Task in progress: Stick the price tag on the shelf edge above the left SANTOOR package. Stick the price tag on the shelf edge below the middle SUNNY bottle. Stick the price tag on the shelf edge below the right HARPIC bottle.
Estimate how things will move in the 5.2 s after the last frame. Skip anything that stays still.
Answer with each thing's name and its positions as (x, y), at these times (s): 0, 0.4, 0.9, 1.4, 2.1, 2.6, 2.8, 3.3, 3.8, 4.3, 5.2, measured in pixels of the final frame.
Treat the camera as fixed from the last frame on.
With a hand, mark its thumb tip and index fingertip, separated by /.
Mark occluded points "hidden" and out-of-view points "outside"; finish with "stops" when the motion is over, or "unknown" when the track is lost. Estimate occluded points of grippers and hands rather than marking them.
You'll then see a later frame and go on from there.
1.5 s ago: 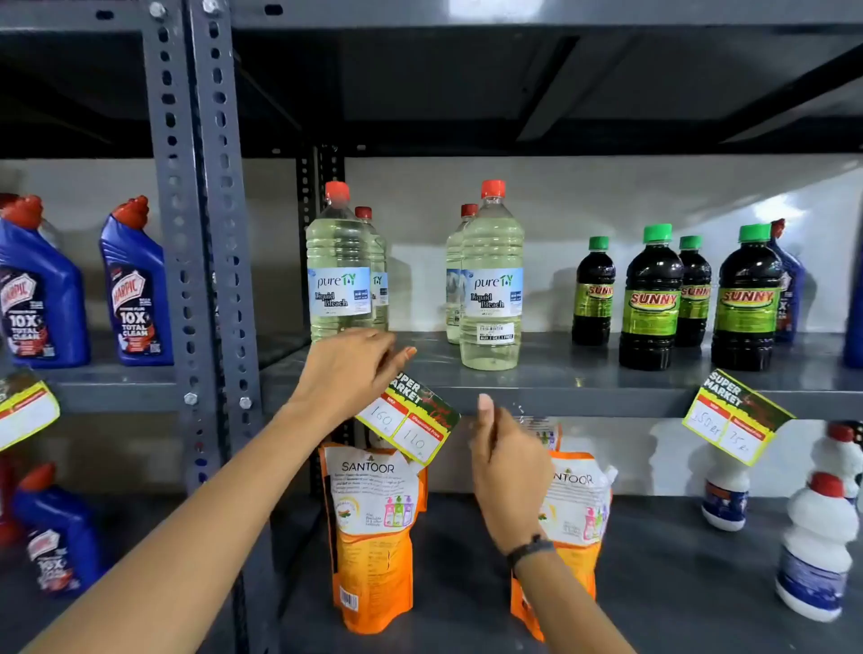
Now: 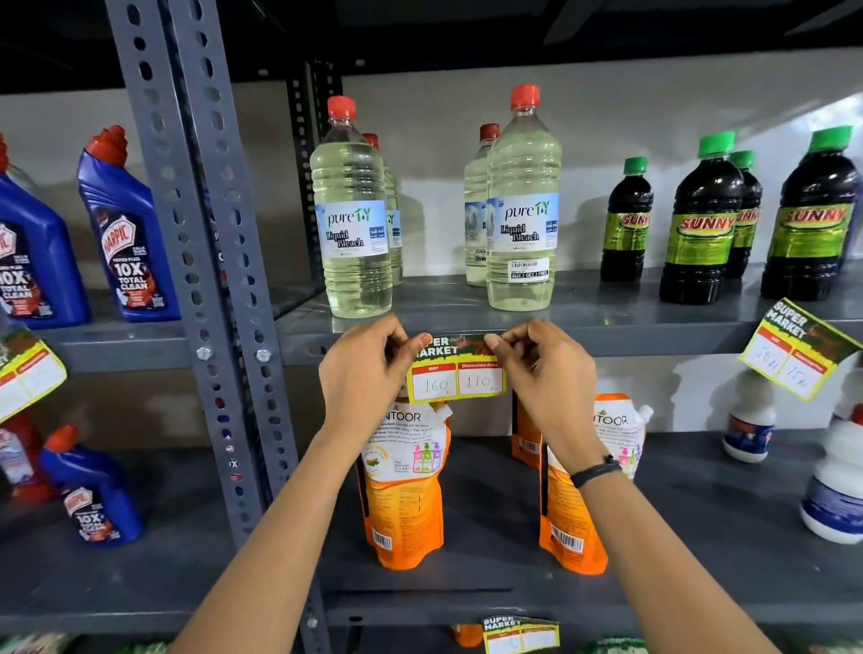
yellow supermarket price tag (160/110): (456, 368) (456, 365) (414, 371) (414, 371) (414, 371) (414, 371) (414, 371) (414, 371) (414, 371) (414, 371) hidden
yellow supermarket price tag (150/75): (798, 349) (798, 349) (798, 349) (807, 351) outside (857, 382) outside outside outside outside outside
left hand: (427, 334)/(402, 354) (460, 334)/(407, 344) (527, 333)/(504, 313) (812, 299)/(782, 299) (828, 332)/(813, 346) (811, 350)/(792, 361) (821, 342)/(810, 357) (841, 320)/(812, 302) (831, 319)/(815, 315) (853, 321)/(832, 312) outside
right hand: (489, 335)/(503, 349) (486, 333)/(507, 351) (664, 340)/(662, 341) (862, 347)/outside outside outside outside outside outside outside outside

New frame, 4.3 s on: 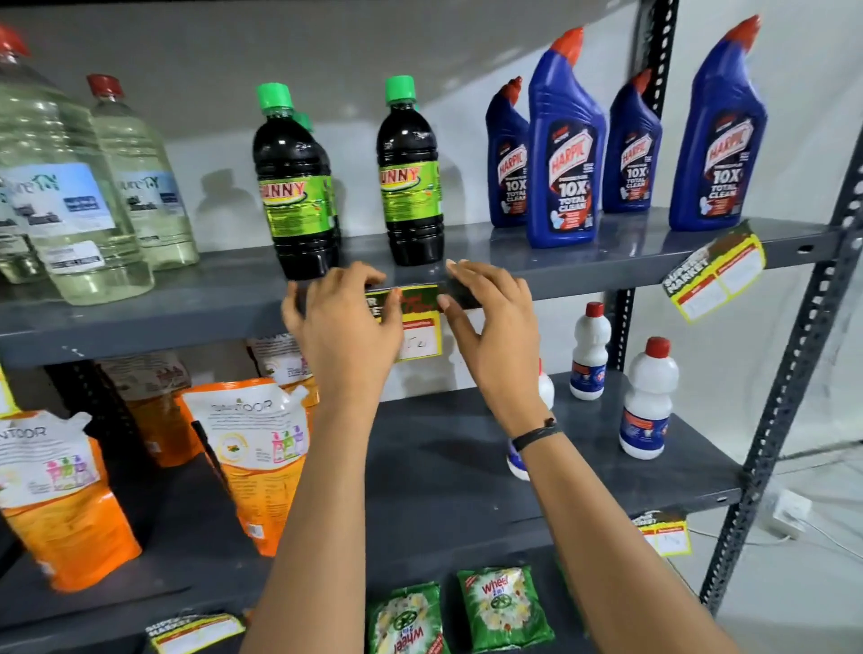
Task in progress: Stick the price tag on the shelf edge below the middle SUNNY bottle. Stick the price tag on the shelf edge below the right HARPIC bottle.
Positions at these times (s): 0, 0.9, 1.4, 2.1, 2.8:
yellow supermarket price tag (150/75): (409, 322) (444, 321) stops
yellow supermarket price tag (120/90): (715, 271) (727, 276) (719, 305) (718, 282) (718, 282)
left hand: (390, 288)/(377, 280) (689, 267)/(700, 295) (678, 281)/(668, 290) (677, 260)/(662, 269) (690, 247)/(675, 253)
right hand: (447, 296)/(451, 263) (720, 214)/(711, 213) (723, 269)/(735, 272) (728, 246)/(741, 252) (722, 247)/(741, 248)

